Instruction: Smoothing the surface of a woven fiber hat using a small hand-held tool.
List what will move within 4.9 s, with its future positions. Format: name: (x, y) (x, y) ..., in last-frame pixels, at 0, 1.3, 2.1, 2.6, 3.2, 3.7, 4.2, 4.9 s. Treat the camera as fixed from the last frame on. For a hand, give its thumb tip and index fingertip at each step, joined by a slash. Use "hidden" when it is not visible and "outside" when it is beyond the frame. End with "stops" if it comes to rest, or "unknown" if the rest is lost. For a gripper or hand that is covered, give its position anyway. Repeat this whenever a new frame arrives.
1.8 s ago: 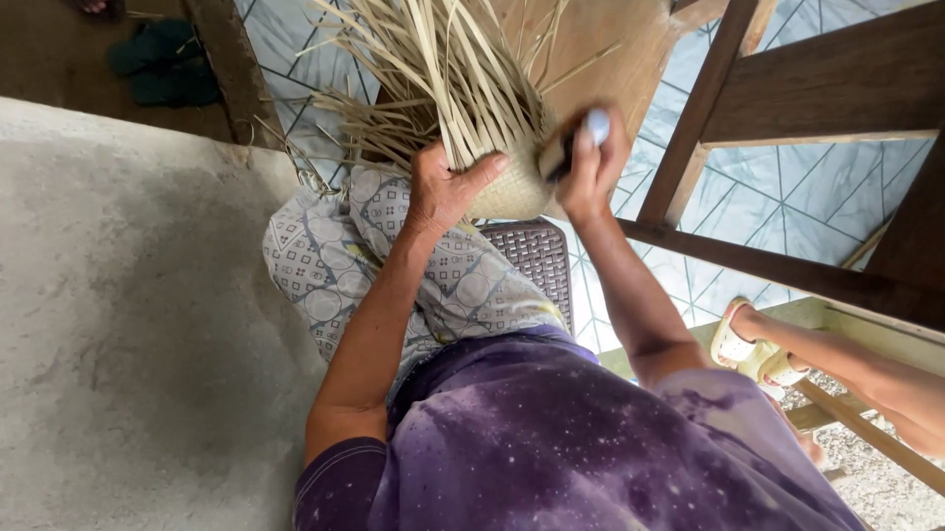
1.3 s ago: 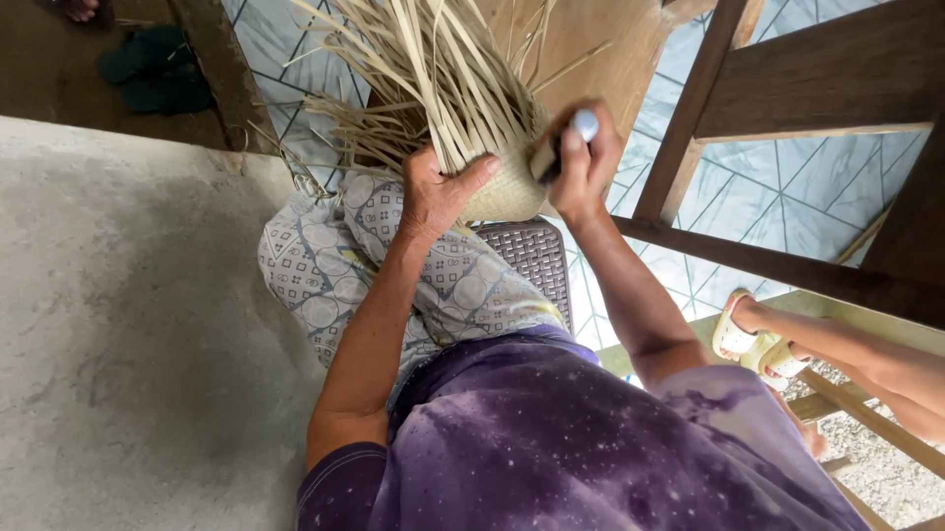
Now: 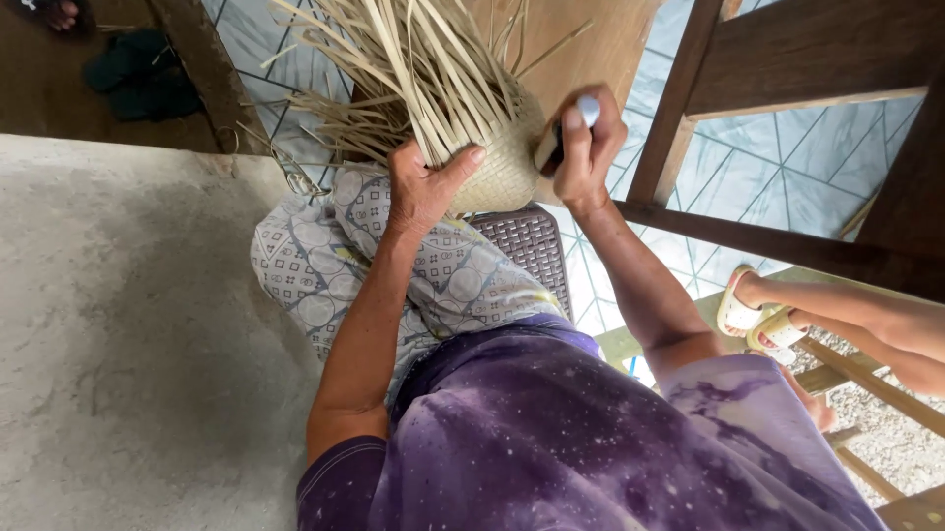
small dark bottle with pale blue cap: (561, 139) (564, 128) (552, 113) (548, 126) (548, 187) (540, 187) (541, 192) (507, 148)
left hand: (482, 152)/(471, 144) (483, 153)/(451, 175) (479, 154)/(467, 149) (477, 154)/(466, 138) (476, 161)/(461, 146) (482, 156)/(466, 139) (479, 155)/(460, 146) (481, 151)/(448, 177)
right hand: (574, 106)/(563, 117) (579, 89)/(570, 106) (568, 69)/(554, 86) (566, 90)/(557, 106) (556, 171)/(542, 168) (550, 177)/(537, 170) (544, 196)/(533, 175) (518, 141)/(505, 128)

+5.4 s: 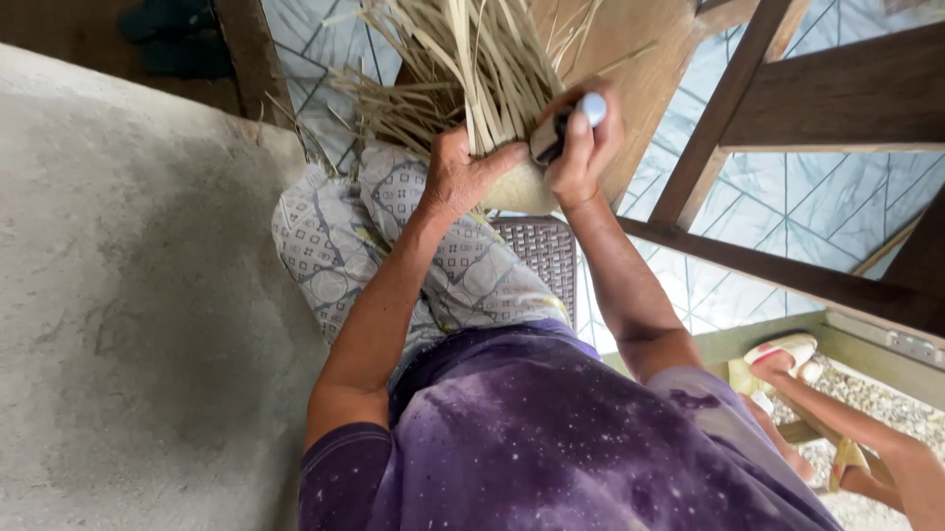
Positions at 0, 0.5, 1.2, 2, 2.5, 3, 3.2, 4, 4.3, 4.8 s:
partly woven straw hat: (505, 115) (506, 111) (518, 115) (520, 113) (522, 111) (521, 112) (521, 110) (528, 112) (528, 116) (527, 120)
small dark bottle with pale blue cap: (561, 128) (574, 118) (581, 164) (585, 129) (588, 130) (600, 124) (609, 135) (609, 106) (603, 146) (600, 144)
left hand: (523, 147)/(513, 129) (520, 155)/(509, 137) (510, 154)/(498, 140) (530, 146)/(478, 167) (525, 148)/(483, 171) (517, 153)/(503, 144) (518, 155)/(502, 144) (527, 151)/(519, 139) (526, 151)/(503, 164) (526, 151)/(517, 144)
right hand: (583, 113)/(560, 111) (600, 104)/(572, 100) (603, 155)/(580, 141) (609, 111)/(586, 104) (614, 112)/(591, 110) (627, 100)/(606, 107) (636, 109)/(616, 116) (641, 70)/(611, 86) (628, 120)/(608, 128) (629, 115)/(606, 126)

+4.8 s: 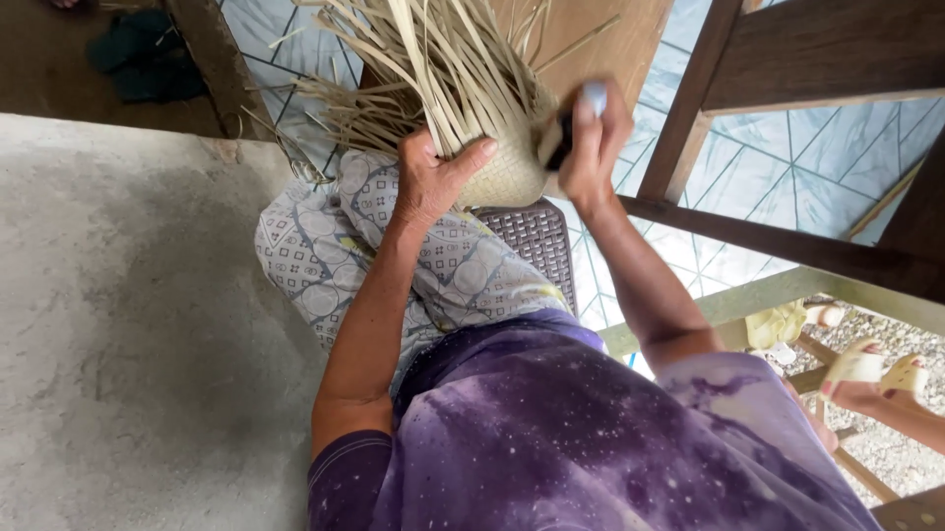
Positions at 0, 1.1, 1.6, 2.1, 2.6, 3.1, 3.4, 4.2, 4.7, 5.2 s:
small dark bottle with pale blue cap: (564, 131) (546, 108) (539, 105) (534, 118) (550, 117) (559, 106) (580, 165) (559, 197) (568, 192) (573, 166)
left hand: (492, 145)/(483, 138) (489, 148)/(472, 144) (494, 142)/(452, 171) (486, 142)/(473, 136) (483, 148)/(472, 131) (485, 150)/(473, 138) (485, 150)/(473, 139) (421, 174)/(425, 109) (443, 147)/(441, 143) (418, 134)/(450, 116)
right hand: (589, 99)/(570, 111) (570, 82)/(545, 85) (564, 80)/(544, 78) (547, 103)/(533, 101) (582, 92)/(556, 96) (585, 70)/(568, 84) (608, 143)/(585, 143) (563, 159)/(548, 152) (559, 149)/(552, 163) (570, 122)/(566, 135)

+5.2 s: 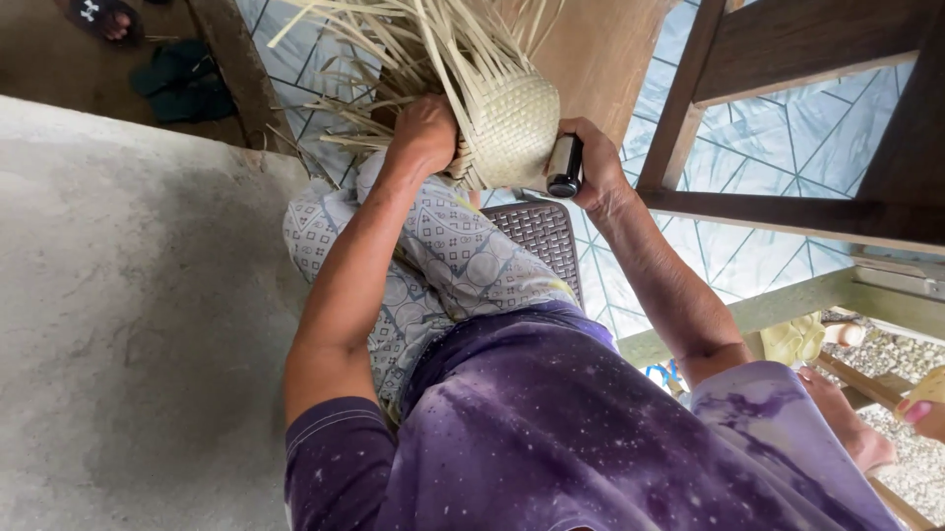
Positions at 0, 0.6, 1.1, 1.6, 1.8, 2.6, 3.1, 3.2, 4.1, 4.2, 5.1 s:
small dark bottle with pale blue cap: (565, 164) (553, 175) (585, 157) (533, 98) (531, 77) (536, 155) (535, 186) (512, 136) (545, 171) (529, 143) (537, 169)
left hand: (423, 139)/(452, 124) (475, 99)/(458, 99) (447, 99)/(452, 121) (458, 99)/(458, 130) (458, 99)/(457, 127) (458, 106)/(467, 132) (457, 105)/(468, 130) (454, 101)/(464, 123) (457, 107)/(450, 132) (457, 111)/(449, 135) (456, 105)/(458, 129)
right hand: (561, 123)/(558, 136) (551, 134)/(540, 146) (605, 119)/(589, 134) (551, 69)/(549, 89) (553, 41)/(536, 53) (532, 152)/(521, 149) (529, 191)/(522, 172) (517, 132)/(503, 128) (544, 163)/(535, 151) (531, 140)/(519, 142) (541, 169)/(527, 156)

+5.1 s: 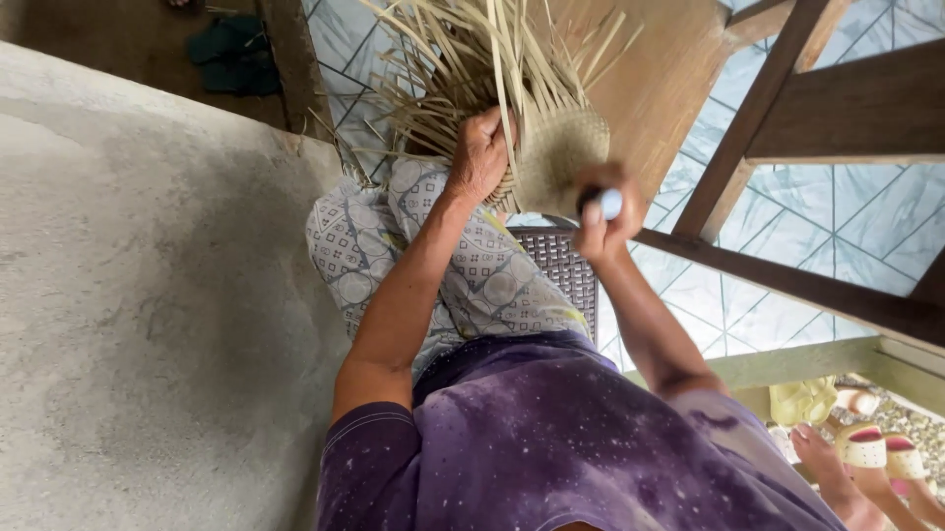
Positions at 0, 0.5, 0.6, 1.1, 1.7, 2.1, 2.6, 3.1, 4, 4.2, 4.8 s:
small dark bottle with pale blue cap: (591, 202) (591, 179) (597, 202) (613, 200) (603, 182) (615, 170) (615, 155) (612, 118) (612, 79) (634, 149) (632, 157)
right hand: (596, 205)/(581, 186) (608, 179)/(587, 164) (601, 204)/(592, 188) (619, 205)/(601, 186) (603, 185)/(590, 170) (638, 165)/(608, 150) (639, 142)/(616, 141) (644, 90)/(633, 108) (648, 33)/(611, 58) (666, 132)/(637, 136) (658, 136)/(631, 145)

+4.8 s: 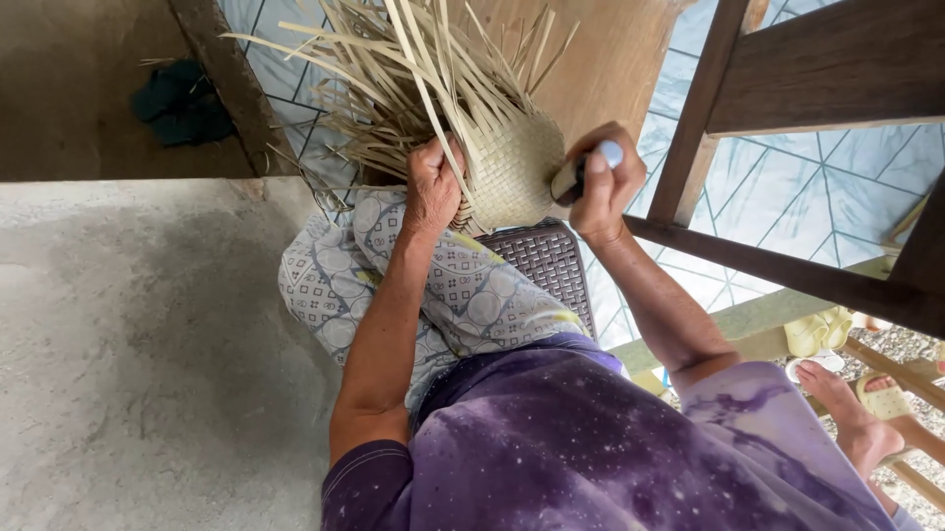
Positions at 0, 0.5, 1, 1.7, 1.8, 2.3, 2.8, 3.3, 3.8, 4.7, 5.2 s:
partly woven straw hat: (484, 136) (483, 138) (483, 141) (481, 147) (480, 141) (480, 142) (473, 141) (470, 144) (466, 146) (479, 141) (483, 140)
small dark bottle with pale blue cap: (579, 174) (581, 155) (580, 159) (537, 111) (530, 96) (531, 113) (516, 120) (514, 145) (495, 178) (547, 227) (554, 237)
right hand: (598, 152)/(577, 158) (607, 125)/(579, 130) (600, 124)/(574, 139) (562, 67)/(535, 86) (556, 45)/(531, 61) (550, 72)/(526, 80) (531, 79)/(504, 94) (533, 113)/(509, 123) (505, 162)/(490, 153) (539, 232)/(532, 211) (557, 242)/(547, 220)

